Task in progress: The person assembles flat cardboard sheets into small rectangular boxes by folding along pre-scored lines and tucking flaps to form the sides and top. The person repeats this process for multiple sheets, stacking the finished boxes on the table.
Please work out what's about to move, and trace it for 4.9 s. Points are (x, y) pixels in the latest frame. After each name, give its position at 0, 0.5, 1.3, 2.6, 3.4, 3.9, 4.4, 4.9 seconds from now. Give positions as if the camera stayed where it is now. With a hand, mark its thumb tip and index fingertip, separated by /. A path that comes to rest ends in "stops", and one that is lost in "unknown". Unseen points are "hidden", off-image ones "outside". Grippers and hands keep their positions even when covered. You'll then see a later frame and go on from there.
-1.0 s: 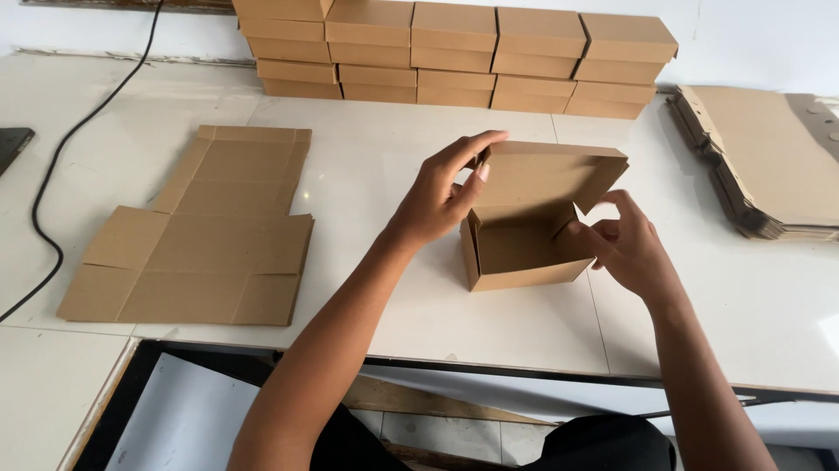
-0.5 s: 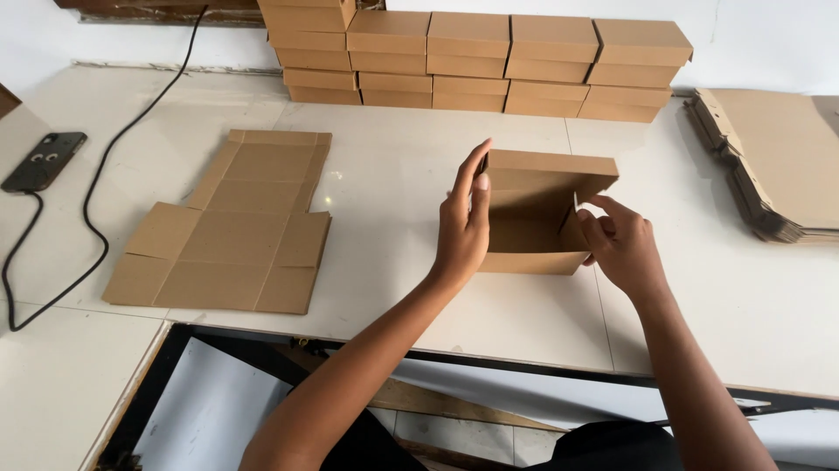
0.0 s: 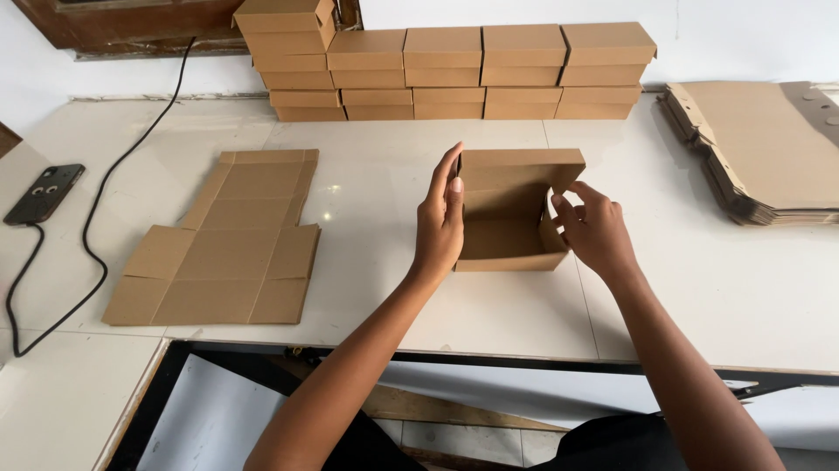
small brown cardboard box: (514, 213) (513, 218) (513, 231) (511, 237) (513, 237) (509, 235) stops
left hand: (456, 182)/(458, 146) (465, 174)/(460, 146) (458, 216)/(464, 186) (461, 273)/(473, 243) (463, 274)/(481, 243) (465, 278)/(482, 242) (457, 268)/(474, 226) (457, 263)/(470, 220)
right hand: (554, 199)/(556, 188) (553, 201)/(556, 193) (557, 224)/(549, 200) (562, 255)/(562, 215) (585, 247)/(585, 226) (585, 250)/(574, 235) (570, 258)/(568, 238) (564, 264)/(568, 247)

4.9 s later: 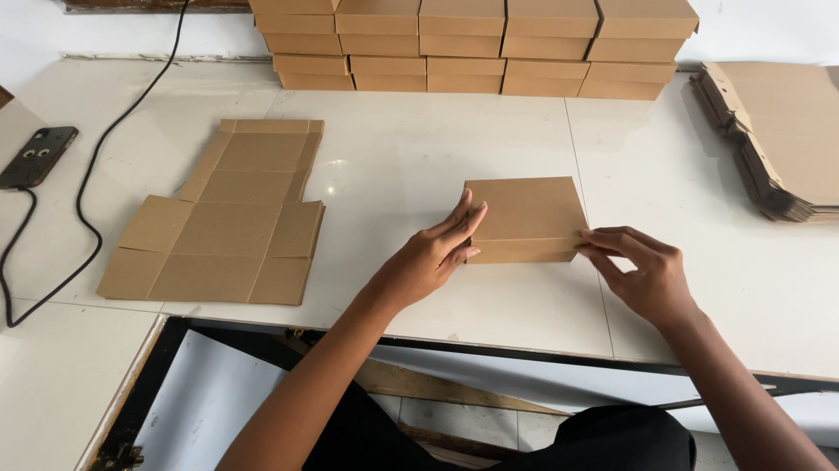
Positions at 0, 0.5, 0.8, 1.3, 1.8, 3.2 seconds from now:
small brown cardboard box: (523, 220) (522, 211) (519, 205) (515, 205) (431, 25) outside
left hand: (468, 251)/(484, 206) (462, 232)/(475, 202) (458, 223)/(465, 195) (410, 248)/(417, 234) (351, 273)/(357, 265) (341, 266)/(346, 267)
right hand: (582, 256)/(588, 239) (575, 244)/(577, 224) (575, 241)/(576, 210) (550, 249)/(552, 163) (469, 56)/outside (424, 14)/outside

